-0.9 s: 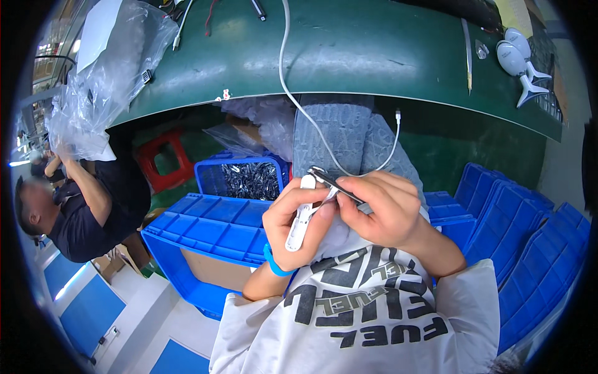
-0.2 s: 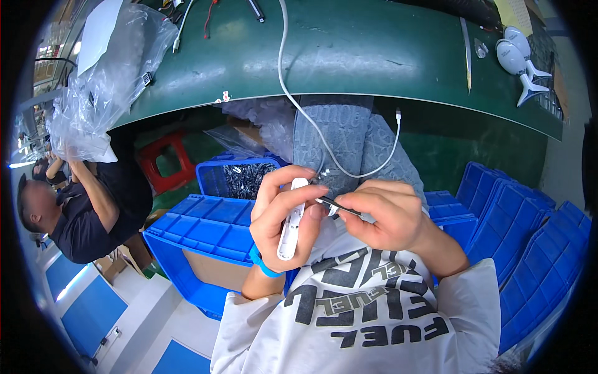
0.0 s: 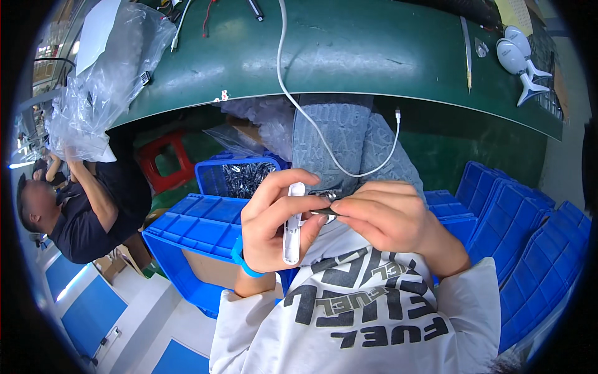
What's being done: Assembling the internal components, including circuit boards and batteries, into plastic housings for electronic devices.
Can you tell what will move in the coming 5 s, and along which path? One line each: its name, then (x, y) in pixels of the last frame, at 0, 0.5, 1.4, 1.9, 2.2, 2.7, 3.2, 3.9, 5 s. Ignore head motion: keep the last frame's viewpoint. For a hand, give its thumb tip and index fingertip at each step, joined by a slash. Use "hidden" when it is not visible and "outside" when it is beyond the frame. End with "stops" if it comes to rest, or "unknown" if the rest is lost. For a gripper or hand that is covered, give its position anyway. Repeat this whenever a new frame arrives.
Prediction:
white plastic housing: (292, 224) (290, 231) (295, 217) (323, 197) (321, 199) (319, 194) (316, 190) (342, 214) (334, 196)
black panel with circuit board: (327, 210) (330, 210) (335, 198) (339, 174) (348, 168) (353, 167) (354, 175) (328, 198) (328, 173)
left hand: (323, 216)/(324, 201) (325, 216)/(324, 201) (327, 212)/(310, 179) (338, 215)/(315, 166) (340, 210)/(325, 166) (339, 210)/(328, 159) (340, 201)/(311, 144) (329, 187)/(334, 168) (313, 174)/(316, 159)
right hand: (345, 219)/(343, 207) (344, 217)/(342, 204) (348, 208)/(350, 196) (351, 183)/(354, 175) (358, 180)/(365, 169) (365, 184)/(378, 173) (363, 193)/(380, 182) (346, 202)/(350, 194) (349, 176)/(339, 177)

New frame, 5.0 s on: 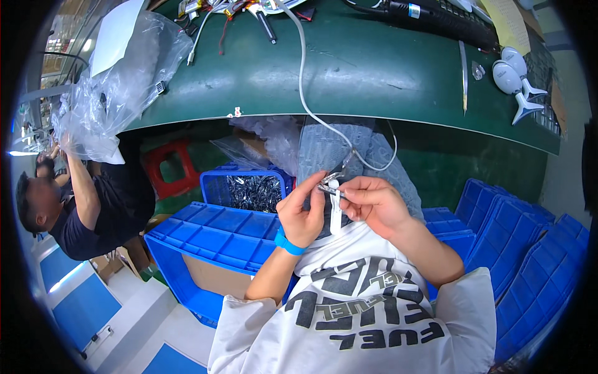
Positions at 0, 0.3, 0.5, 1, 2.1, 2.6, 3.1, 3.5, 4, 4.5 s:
white plastic housing: (335, 209) (350, 203) (349, 205) (350, 193) (309, 208) (315, 222) (326, 227) (323, 228) (330, 217) (320, 227)
black panel with circuit board: (331, 188) (337, 185) (335, 186) (341, 182) (344, 175) (333, 187) (332, 187) (335, 191) (341, 196) (332, 187)
left hand: (317, 189)/(320, 175) (317, 190)/(324, 178) (315, 192)/(322, 183) (329, 214)/(321, 171) (294, 198)/(323, 206) (328, 196)/(324, 175) (329, 195)/(329, 180) (333, 201)/(333, 186) (345, 205)/(337, 192) (332, 200)/(332, 187)
right hand: (350, 191)/(341, 192) (353, 190)/(353, 184) (351, 190)/(355, 183) (362, 192)/(357, 181) (362, 191)/(356, 178) (350, 207)/(350, 190) (348, 207)/(348, 194) (361, 198)/(354, 171) (344, 196)/(334, 188) (339, 189)/(325, 176)

